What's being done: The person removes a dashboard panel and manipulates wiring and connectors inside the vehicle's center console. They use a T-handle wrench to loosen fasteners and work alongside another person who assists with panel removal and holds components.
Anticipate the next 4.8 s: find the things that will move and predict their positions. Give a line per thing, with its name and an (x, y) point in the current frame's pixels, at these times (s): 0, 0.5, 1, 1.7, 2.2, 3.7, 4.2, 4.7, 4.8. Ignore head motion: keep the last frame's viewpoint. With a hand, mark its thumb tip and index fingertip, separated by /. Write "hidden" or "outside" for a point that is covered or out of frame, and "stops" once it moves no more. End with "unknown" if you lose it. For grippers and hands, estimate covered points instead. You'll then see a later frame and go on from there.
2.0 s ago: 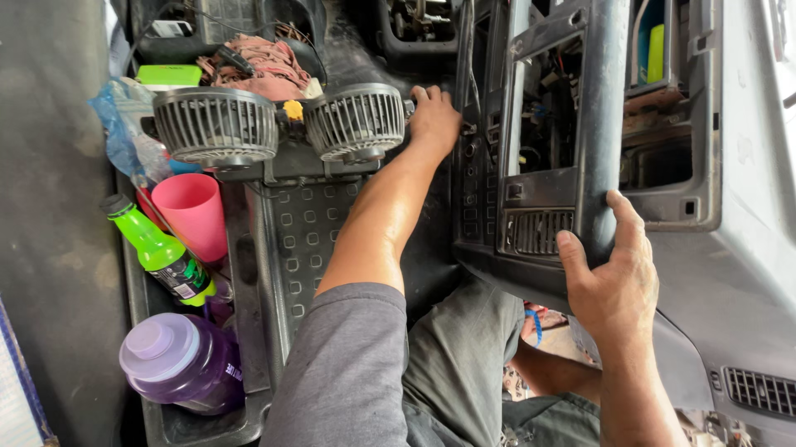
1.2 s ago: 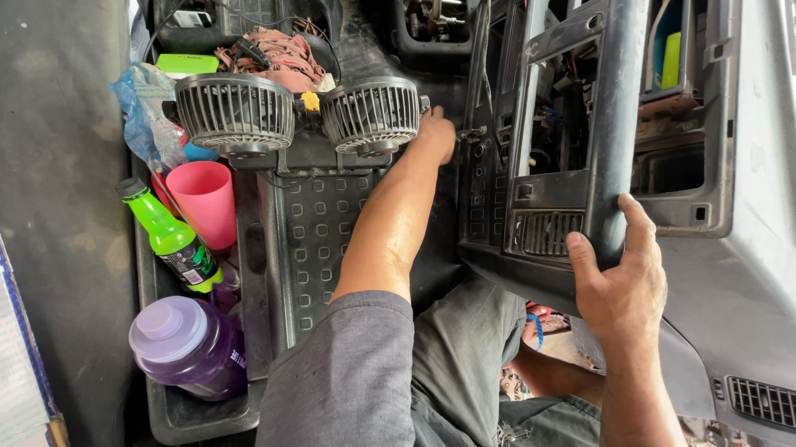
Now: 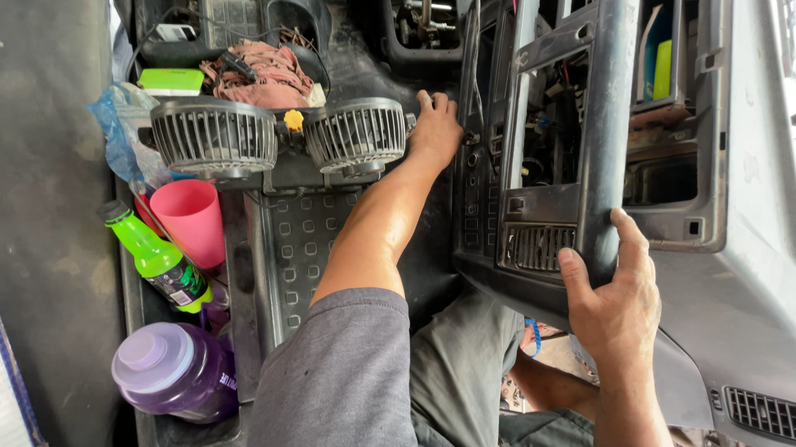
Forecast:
dark gray dashboard panel: (550, 164) (548, 158) (546, 161) (548, 160) (546, 159) (533, 164) stops
left hand: (436, 136)/(440, 125) (440, 138)/(440, 127) (439, 142)/(441, 131) (440, 138)/(441, 131) (432, 130)/(434, 122) (440, 151)/(442, 136) (439, 155)/(441, 144) (433, 148)/(435, 141) (434, 142)/(435, 134)

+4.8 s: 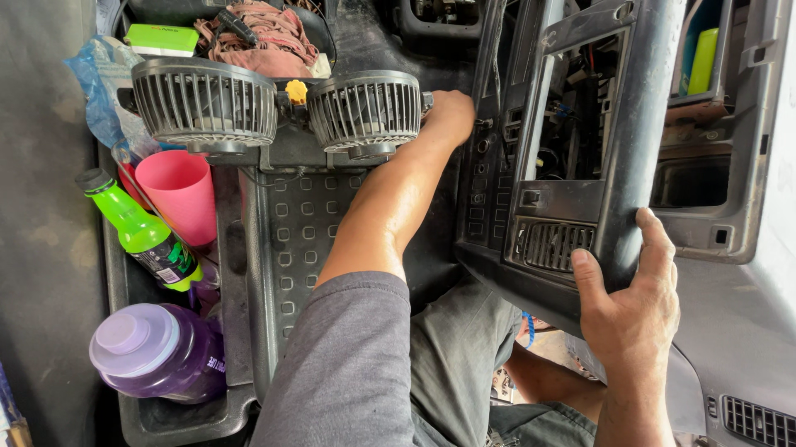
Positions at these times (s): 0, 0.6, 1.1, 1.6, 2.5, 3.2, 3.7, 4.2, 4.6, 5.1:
dark gray dashboard panel: (565, 158) (568, 157) (567, 157) (564, 155) (562, 156) (555, 161) (549, 162) (548, 162) (551, 163) (562, 159)
left hand: (452, 127)/(454, 119) (445, 133)/(446, 133) (446, 137)/(447, 131) (454, 127)/(457, 113) (448, 128)/(450, 125) (442, 127)/(443, 126) (442, 131)/(442, 131) stops
right hand: (580, 255)/(652, 212) (585, 252)/(654, 212) (584, 253)/(655, 212) (581, 255)/(655, 210) (583, 253)/(649, 210) (578, 253)/(644, 213) (572, 255)/(637, 212) (570, 256)/(629, 215) (574, 257)/(633, 217) (582, 256)/(645, 216)

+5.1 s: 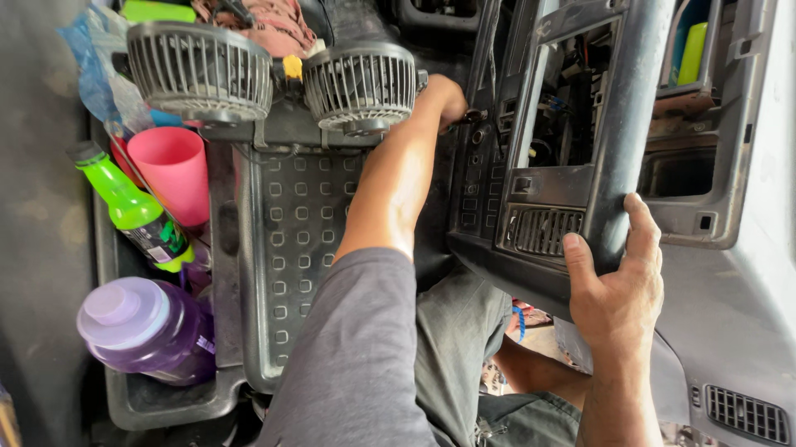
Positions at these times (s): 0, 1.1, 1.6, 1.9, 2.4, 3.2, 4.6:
dark gray dashboard panel: (557, 143) (570, 144) (570, 144) (570, 144) (563, 142) (547, 141) (559, 121)
teal-handled pliers: (470, 117) (425, 207) (440, 200) (444, 204) (416, 210) stops
left hand: (444, 117)/(440, 122) (492, 105)/(474, 117) (497, 116)/(488, 137) (483, 138)/(482, 144) (482, 128)/(476, 136) (470, 125)/(471, 137) (474, 119)/(462, 135)
right hand: (572, 240)/(637, 200) (429, 182)/(419, 187) (450, 179)/(448, 178) (453, 183)/(449, 184) (431, 272)/(442, 256) (528, 163)/(524, 159) (494, 140)/(492, 143)

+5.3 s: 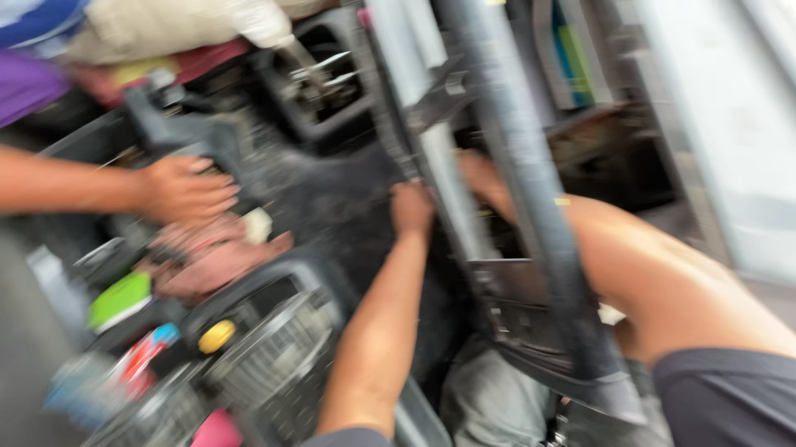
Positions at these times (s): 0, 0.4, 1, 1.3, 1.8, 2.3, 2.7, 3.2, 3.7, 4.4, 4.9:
dark gray dashboard panel: (473, 186) (425, 155) (456, 194) (479, 196) (482, 196) (476, 195) (479, 194) (476, 195) (483, 196) (480, 196) (487, 192)
left hand: (420, 178)/(408, 189) (404, 179)/(415, 197) (403, 178)/(399, 192) (413, 179)/(419, 198) (414, 180)/(418, 195) (413, 180)/(417, 195) (411, 178)/(415, 195) (412, 178)/(417, 192) (411, 180)/(417, 198) (407, 182)/(409, 197) (416, 180)/(420, 189)

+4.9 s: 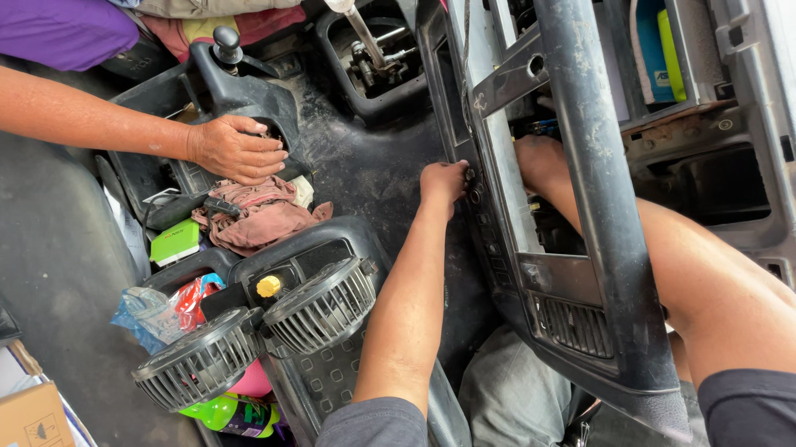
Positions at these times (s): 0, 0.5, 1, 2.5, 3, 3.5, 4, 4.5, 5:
dark gray dashboard panel: (532, 184) (525, 180) (502, 162) outside stops
small metal cable connector: hidden hidden hidden (545, 165) (572, 167) (579, 172) (581, 173) (566, 162) (571, 166)
left hand: (463, 162)/(465, 173) (467, 165)/(464, 173) (436, 152)/(437, 172) (547, 162)/(540, 159) (581, 165)/(578, 159) (585, 183)/(588, 166) (583, 186)/(586, 167) (548, 163)/(547, 141) (573, 157)/(572, 146)
right hand: (507, 155)/(509, 162) (509, 160)/(509, 163) (513, 163)/(511, 164) (549, 175)/(548, 168) (556, 176)/(568, 157) (562, 174)/(571, 158) (565, 179)/(575, 157) (577, 180)/(586, 142) (568, 177)/(575, 142)

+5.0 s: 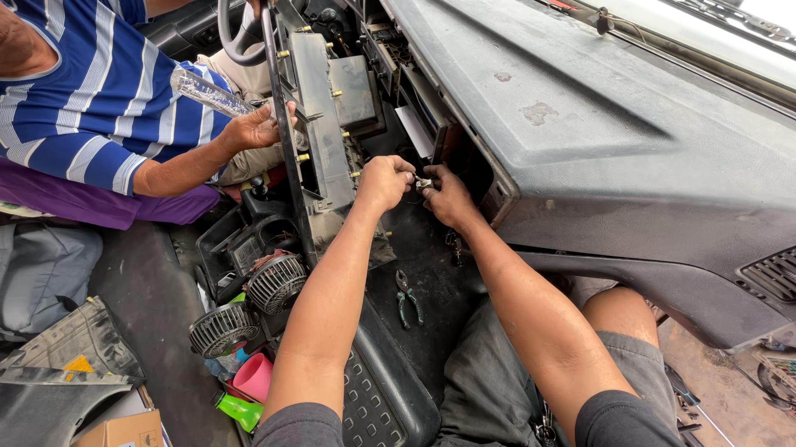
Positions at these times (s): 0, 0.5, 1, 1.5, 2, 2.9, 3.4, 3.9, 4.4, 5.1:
left hand: (408, 176)/(411, 171) (419, 185)/(420, 175) (419, 191)/(422, 176) (419, 188)/(422, 178) (420, 189)/(423, 179) (422, 191)/(423, 181) (422, 189)/(425, 175) (420, 190)/(424, 177) (422, 190)/(426, 184) (418, 187)/(419, 180)

